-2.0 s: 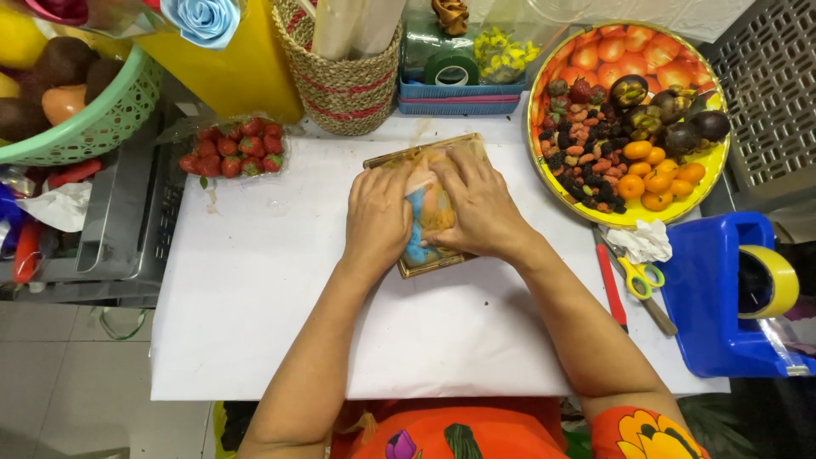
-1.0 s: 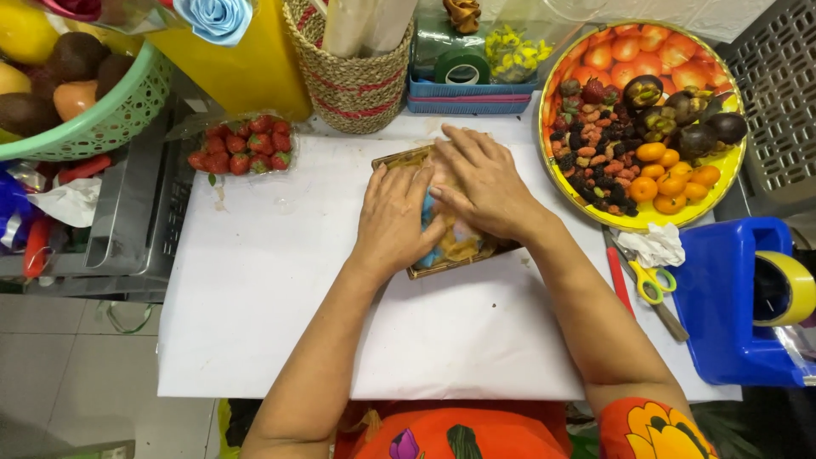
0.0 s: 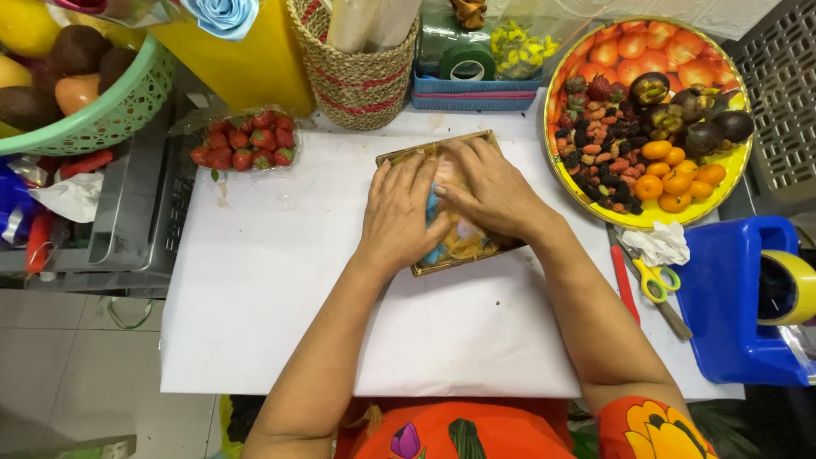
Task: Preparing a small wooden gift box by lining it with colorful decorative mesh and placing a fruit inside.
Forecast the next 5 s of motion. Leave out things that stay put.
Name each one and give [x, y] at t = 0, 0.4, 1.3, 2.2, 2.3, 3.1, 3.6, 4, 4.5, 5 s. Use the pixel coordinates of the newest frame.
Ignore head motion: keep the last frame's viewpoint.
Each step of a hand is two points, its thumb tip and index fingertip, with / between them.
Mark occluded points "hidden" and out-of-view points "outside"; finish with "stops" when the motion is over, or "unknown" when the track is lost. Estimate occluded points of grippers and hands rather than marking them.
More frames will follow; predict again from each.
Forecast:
left hand: [445, 218]/[436, 161] [447, 214]/[434, 163] [442, 213]/[433, 164] [444, 213]/[433, 163] [444, 213]/[433, 162] [444, 210]/[433, 160] [407, 194]/[422, 143] [385, 186]/[389, 157] [378, 184]/[390, 174] [393, 194]/[391, 185]
right hand: [439, 188]/[442, 147] [467, 170]/[474, 137] [445, 164]/[467, 168] [509, 222]/[495, 176] [515, 227]/[497, 177] [453, 271]/[451, 247] [423, 294]/[424, 261] [434, 258]/[426, 237] [405, 241]/[396, 205] [404, 239]/[416, 218]

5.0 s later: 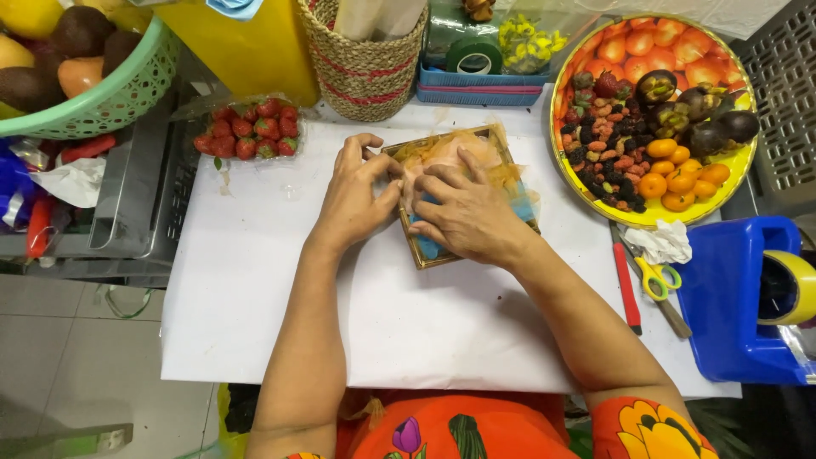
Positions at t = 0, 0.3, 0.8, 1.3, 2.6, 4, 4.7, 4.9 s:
left hand: [399, 186]/[397, 176] [403, 186]/[402, 176] [403, 186]/[401, 167] [433, 186]/[442, 143] [436, 203]/[438, 155] [434, 195]/[445, 145] [427, 190]/[427, 150] [428, 189]/[425, 149]
right hand: [409, 230]/[421, 210] [409, 236]/[408, 205] [419, 216]/[417, 189] [446, 178]/[451, 138] [521, 169]/[520, 156] [512, 152]/[508, 129] [451, 169]/[458, 163] [453, 166]/[448, 147]

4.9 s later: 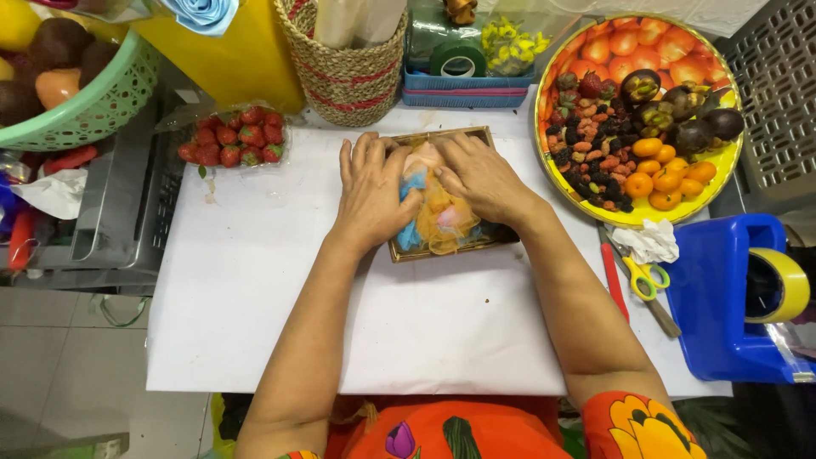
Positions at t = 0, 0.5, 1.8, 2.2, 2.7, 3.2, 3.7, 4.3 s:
bunch of colorful decorative mesh: [439, 200] [437, 189] [439, 188] [441, 190] [449, 186] [440, 186] [454, 184] [451, 185]
left hand: [413, 193]/[410, 153] [411, 184]/[413, 136] [418, 230]/[416, 160] [447, 189]/[441, 145] [440, 191]/[427, 146] [430, 196]/[427, 145] [434, 193]/[428, 145] [441, 198]/[428, 144]
right hand: [437, 170]/[433, 151] [462, 225]/[446, 150] [459, 223]/[437, 146] [458, 222]/[433, 152] [452, 194]/[460, 126] [438, 176]/[452, 150] [500, 202]/[490, 153] [496, 197]/[480, 151]

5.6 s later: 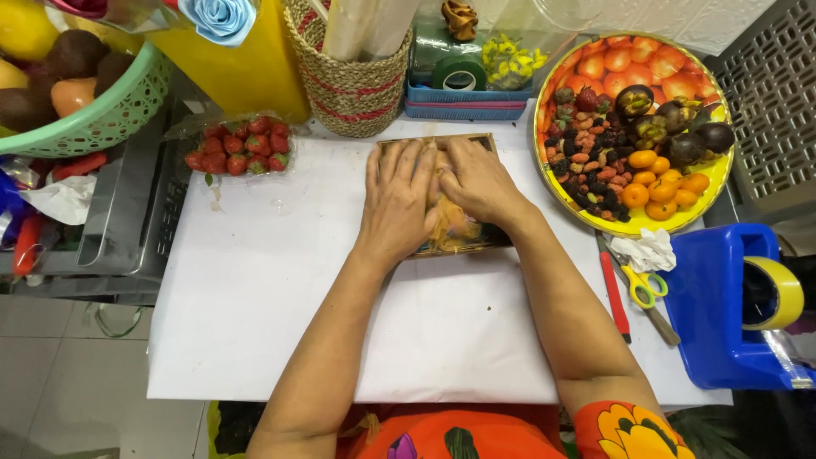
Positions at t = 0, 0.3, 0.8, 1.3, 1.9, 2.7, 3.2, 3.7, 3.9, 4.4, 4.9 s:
left hand: [436, 206]/[432, 150] [446, 204]/[427, 154] [442, 201]/[435, 157] [454, 205]/[435, 160] [443, 239]/[444, 162] [422, 237]/[445, 168] [427, 232]/[445, 165] [437, 234]/[448, 165] stops
right hand: [441, 175]/[434, 147] [451, 174]/[444, 141] [439, 183]/[432, 151] [447, 235]/[452, 158] [462, 231]/[471, 188] [450, 254]/[464, 242] [436, 264]/[441, 244] [461, 240]/[477, 233] [468, 233]/[490, 232] [464, 233]/[484, 223] [463, 229]/[482, 211]

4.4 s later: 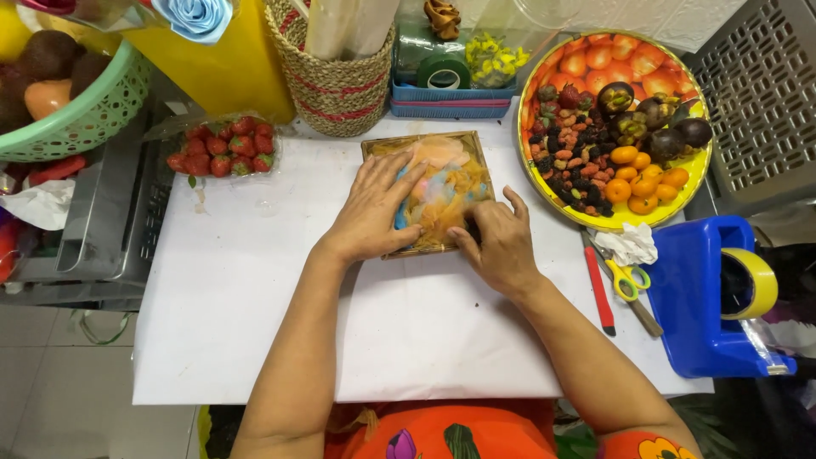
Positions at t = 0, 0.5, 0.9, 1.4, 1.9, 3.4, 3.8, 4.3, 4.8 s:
right hand: [448, 230]/[468, 220] [446, 226]/[465, 208] [449, 227]/[466, 187] [459, 195]/[460, 189] [421, 180]/[420, 149] [439, 233]/[449, 156] [449, 229]/[471, 161] [448, 233]/[456, 195] [467, 224]/[459, 178]

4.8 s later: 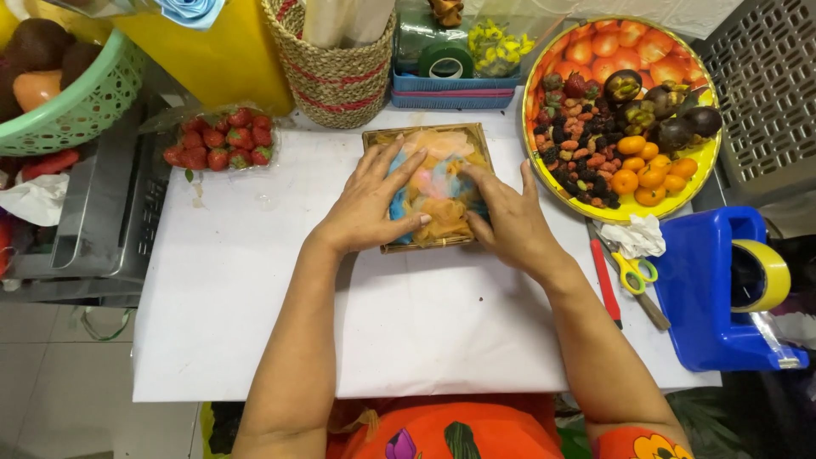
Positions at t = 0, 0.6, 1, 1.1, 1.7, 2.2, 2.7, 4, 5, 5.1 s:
left hand: [427, 224]/[425, 151] [422, 230]/[425, 152] [412, 220]/[424, 150] [404, 200]/[414, 140] [404, 194]/[400, 148] [401, 191]/[400, 147] [398, 194]/[406, 149] [433, 176]/[435, 145] [410, 169]/[412, 145] [404, 168]/[411, 143]
right hand: [471, 217]/[463, 170] [449, 228]/[447, 196] [426, 253]/[422, 225] [427, 250]/[422, 227] [437, 247]/[441, 229] [439, 254]/[446, 232] [443, 249]/[450, 241] [434, 202]/[446, 143] [434, 195]/[444, 158] [440, 194]/[449, 156]

